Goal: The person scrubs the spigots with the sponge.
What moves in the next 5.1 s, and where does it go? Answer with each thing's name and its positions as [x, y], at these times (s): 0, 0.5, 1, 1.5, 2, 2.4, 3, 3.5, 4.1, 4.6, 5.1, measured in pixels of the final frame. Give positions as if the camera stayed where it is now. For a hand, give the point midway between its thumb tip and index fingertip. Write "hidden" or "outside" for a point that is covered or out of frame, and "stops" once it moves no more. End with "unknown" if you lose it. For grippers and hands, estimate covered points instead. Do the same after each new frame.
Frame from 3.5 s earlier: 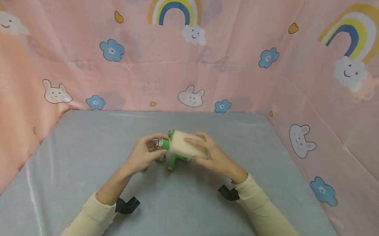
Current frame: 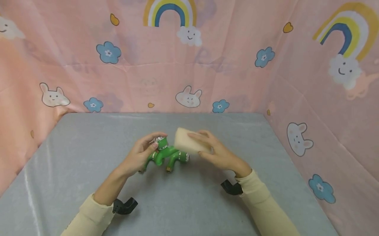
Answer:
beige sponge: [192, 142] [195, 135] [196, 131] [190, 134] [185, 136] [193, 130] [185, 135] [190, 134] [197, 133] [193, 137] [186, 137]
green spigot with chrome cap: [165, 150] [166, 148] [161, 138] [161, 140] [157, 135] [158, 131] [165, 137] [161, 134] [158, 131] [165, 136] [167, 138]
left hand: [169, 139] [166, 135] [158, 132] [162, 137] [159, 134] [157, 130] [171, 142] [166, 137] [162, 134] [170, 140] [172, 143]
right hand: [200, 143] [203, 136] [203, 134] [197, 137] [194, 139] [199, 135] [192, 141] [197, 139] [205, 138] [201, 142] [196, 143]

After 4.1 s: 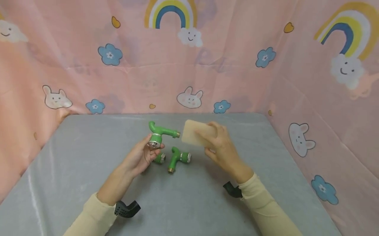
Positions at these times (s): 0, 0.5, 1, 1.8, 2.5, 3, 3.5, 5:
beige sponge: [198, 134] [195, 138] [187, 139] [192, 138] [195, 142] [194, 144] [192, 144] [198, 142]
green spigot with chrome cap: [160, 132] [166, 138] [169, 140] [170, 145] [167, 141] [170, 151] [168, 151] [172, 154]
left hand: [163, 136] [172, 141] [174, 144] [173, 146] [170, 142] [173, 139] [176, 140] [181, 155]
right hand: [207, 139] [203, 143] [197, 144] [201, 141] [202, 146] [202, 146] [200, 147] [205, 145]

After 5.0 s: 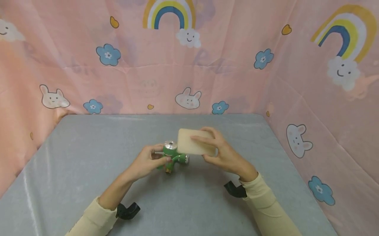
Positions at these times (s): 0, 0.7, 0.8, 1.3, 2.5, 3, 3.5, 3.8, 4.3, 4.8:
beige sponge: [196, 142] [184, 146] [188, 143] [198, 137] [188, 144] [188, 150] [195, 142] [186, 145] [195, 138] [189, 144]
green spigot with chrome cap: [169, 154] [168, 163] [168, 157] [170, 151] [162, 147] [164, 146] [166, 147] [164, 157] [167, 148] [172, 159]
left hand: [179, 155] [180, 157] [178, 155] [176, 152] [173, 149] [173, 149] [174, 148] [180, 153] [175, 151] [175, 161]
right hand: [203, 146] [193, 150] [196, 148] [205, 142] [197, 149] [196, 152] [201, 147] [195, 149] [202, 144] [197, 147]

